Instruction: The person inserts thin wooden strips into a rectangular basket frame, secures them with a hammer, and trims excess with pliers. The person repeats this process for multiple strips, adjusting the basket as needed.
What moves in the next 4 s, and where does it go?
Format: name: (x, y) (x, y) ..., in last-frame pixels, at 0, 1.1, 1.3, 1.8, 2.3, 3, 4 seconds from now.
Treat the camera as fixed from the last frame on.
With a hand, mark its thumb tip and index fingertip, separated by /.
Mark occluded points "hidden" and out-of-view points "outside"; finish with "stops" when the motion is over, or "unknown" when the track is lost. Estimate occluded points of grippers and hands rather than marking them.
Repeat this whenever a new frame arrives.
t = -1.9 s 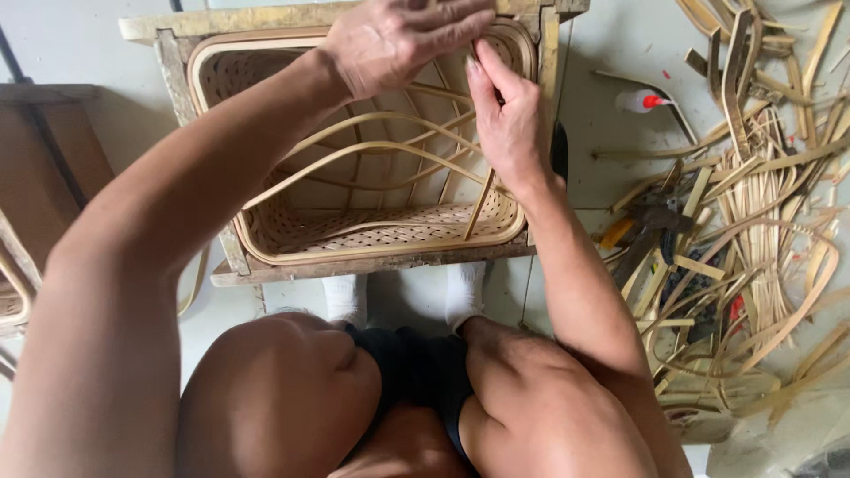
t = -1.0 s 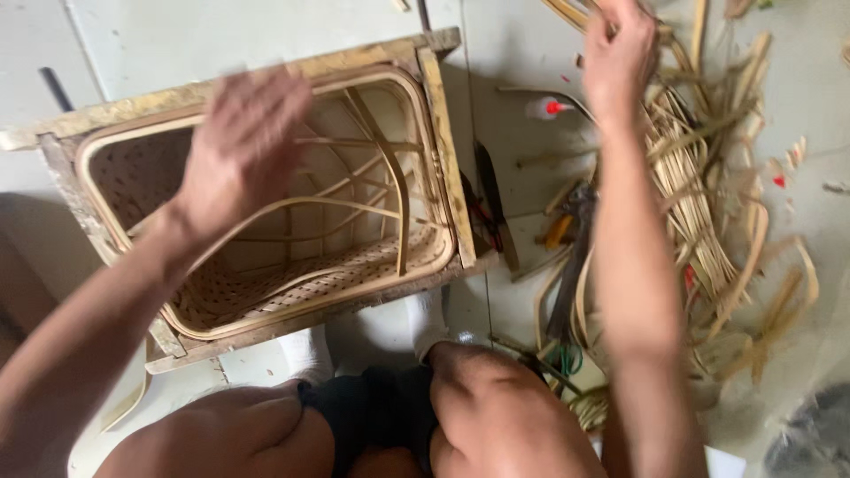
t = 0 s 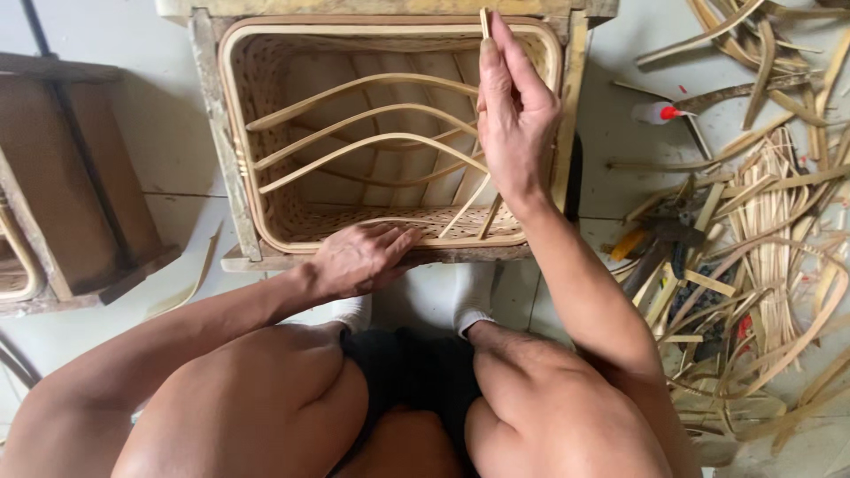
pale thin bamboo strip: (478, 190) (449, 195) (467, 127) stops
wide bent bamboo strip: hidden hidden hidden (690, 33) (598, 83) (413, 184) (414, 191)
left hand: (400, 272)/(411, 230) (401, 53)/(428, 14) (372, 65)/outside (369, 66)/outside (336, 265)/(356, 215) (354, 271)/(353, 221) (359, 44)/(394, 26)
right hand: (488, 65)/(496, 21) (417, 80)/(425, 44) outside (700, 49)/(705, 42) (760, 14)/outside (412, 68)/(412, 29) (391, 92)/(392, 49)

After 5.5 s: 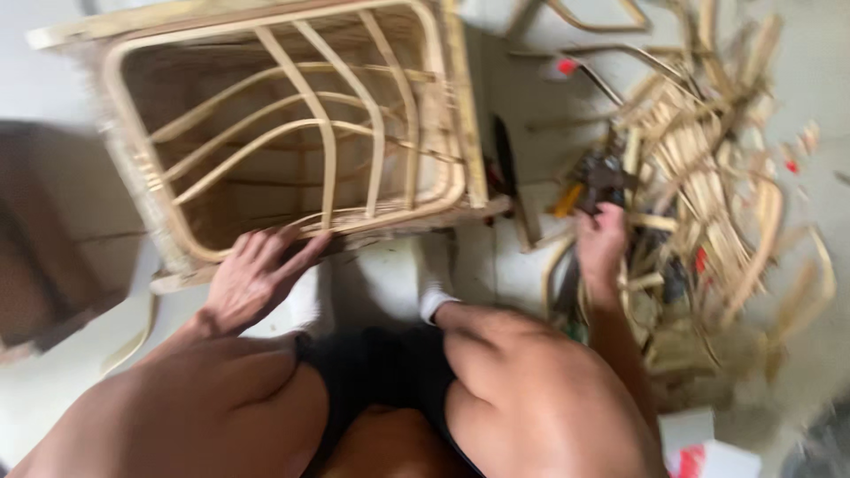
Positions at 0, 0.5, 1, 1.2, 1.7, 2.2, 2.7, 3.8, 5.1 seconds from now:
hammer: (604, 199) (619, 199) (357, 244) (362, 231) (441, 230) (383, 249) (210, 268) (188, 35) outside
left hand: (297, 269)/(324, 231) (291, 264)/(311, 228) (289, 260)/(308, 226) (287, 263)/(304, 226) (254, 264)/(274, 227) (263, 264)/(239, 213) (152, 224)/(171, 206) (39, 69)/(32, 48) outside/(224, 23)
right hand: (579, 215)/(600, 210) (601, 217)/(601, 213) (394, 257)/(375, 223) (404, 241)/(392, 213) (464, 242)/(455, 212) (413, 253)/(395, 220) (280, 282)/(249, 246) (252, 82)/(260, 93) (386, 15)/(388, 30)

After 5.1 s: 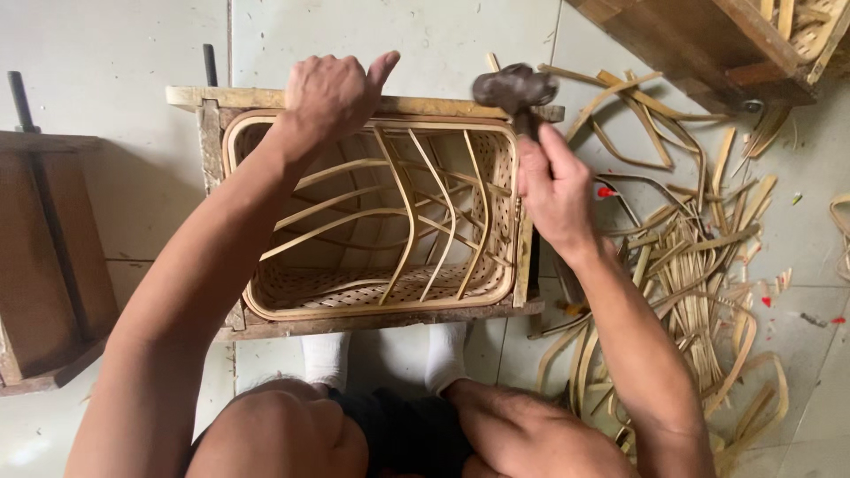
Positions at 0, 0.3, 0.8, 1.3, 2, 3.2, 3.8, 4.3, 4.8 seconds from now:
woven basket in wooden frame: (372, 215) (372, 215) (372, 215) (372, 215) (372, 215) (370, 169) (384, 150) stops
hammer: (523, 113) (522, 120) (541, 284) (527, 357) (503, 348) (561, 201) (533, 193) (540, 128) (549, 75)
left hand: (395, 58)/(350, 109) (391, 58)/(351, 101) (312, 342)/(334, 297) (313, 357)/(356, 332) (325, 347)/(344, 312) (308, 230)/(286, 193) (303, 237)/(268, 188) (304, 247)/(279, 201) (306, 248)/(277, 201)
right hand: (513, 148)/(505, 153) (528, 147)/(520, 147) (554, 306)/(547, 292) (538, 369)/(540, 343) (516, 365)/(518, 335) (545, 217)/(543, 214) (537, 216)/(532, 217) (534, 149)/(527, 154) (546, 100)/(539, 116)

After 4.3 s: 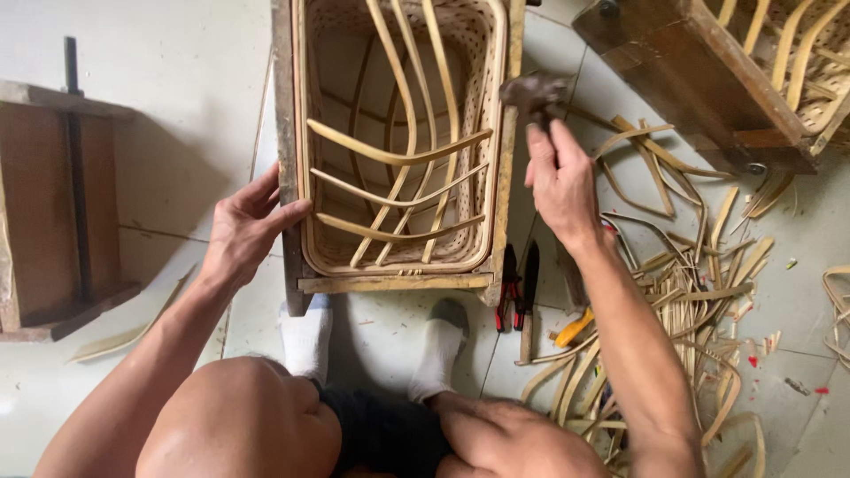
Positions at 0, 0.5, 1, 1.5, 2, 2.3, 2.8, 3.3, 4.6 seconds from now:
hammer: (538, 117) (550, 67) outside outside outside (258, 50) (333, 231) (469, 296) (564, 314)
left hand: (301, 204)/(285, 160) (303, 205)/(282, 160) (299, 205)/(280, 160) (290, 199)/(268, 161) (288, 199)/(265, 160) (280, 207)/(271, 174) (255, 263)/(267, 248) (332, 309)/(338, 273) (368, 300)/(378, 251)
right hand: (531, 134)/(524, 143) (545, 89)/(538, 107) (535, 9)/(525, 24) outside outside (283, 55)/(289, 54) (354, 261)/(326, 219) (480, 322)/(477, 294) (552, 323)/(570, 316)

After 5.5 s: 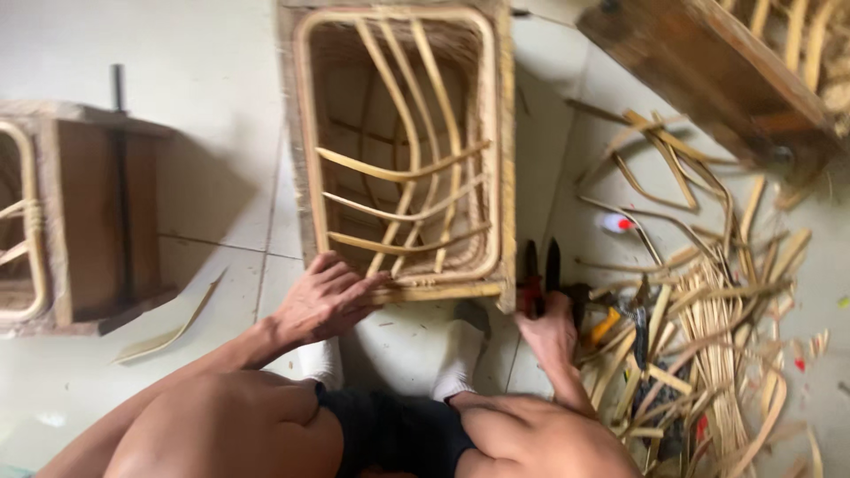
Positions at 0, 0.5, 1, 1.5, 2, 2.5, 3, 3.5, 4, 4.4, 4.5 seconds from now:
woven basket in wooden frame: (398, 149) (379, 133) stops
red-handled pliers: (531, 285) (493, 185) (293, 52) (282, 37) (272, 28) (280, 37) (289, 31) (294, 26) (350, 29) (364, 20) (355, 13)
left hand: (376, 307)/(388, 266) (309, 67)/(228, 7) (300, 70)/(246, 15) (303, 70)/(247, 13) (306, 68)/(246, 9) (314, 40)/outside (318, 38)/outside (315, 37)/outside (310, 35)/outside (295, 41)/outside (292, 39)/outside
right hand: (526, 311)/(550, 298) (529, 231)/(524, 208) (360, 91)/(366, 87) (353, 83)/(362, 82) (355, 69)/(380, 83) (355, 78)/(349, 80) (351, 76)/(352, 82) (357, 63)/(363, 81) (401, 70)/(414, 101) (403, 61)/(417, 94) (399, 55)/(413, 88)

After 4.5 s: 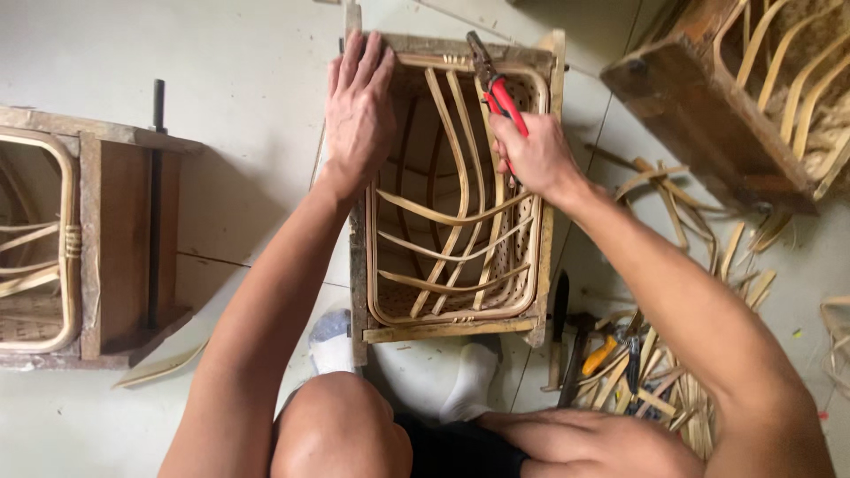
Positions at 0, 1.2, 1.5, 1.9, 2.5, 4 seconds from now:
hammer: (576, 345) (576, 345) (576, 345) (576, 345) (576, 345) (604, 332)
red-handled pliers: (497, 93) (465, 73) (413, 147) (525, 140) (568, 214) (565, 245)
left hand: (381, 81)/(391, 43) (372, 200)/(350, 150) (373, 269)/(352, 223) (378, 292)/(360, 250) (432, 343)/(457, 313) (419, 342)/(450, 318)
right hand: (498, 118)/(502, 148) (464, 116)/(473, 138) (428, 174)/(459, 183) (527, 181)/(549, 193) (578, 248)/(604, 216) (596, 348)/(588, 344)

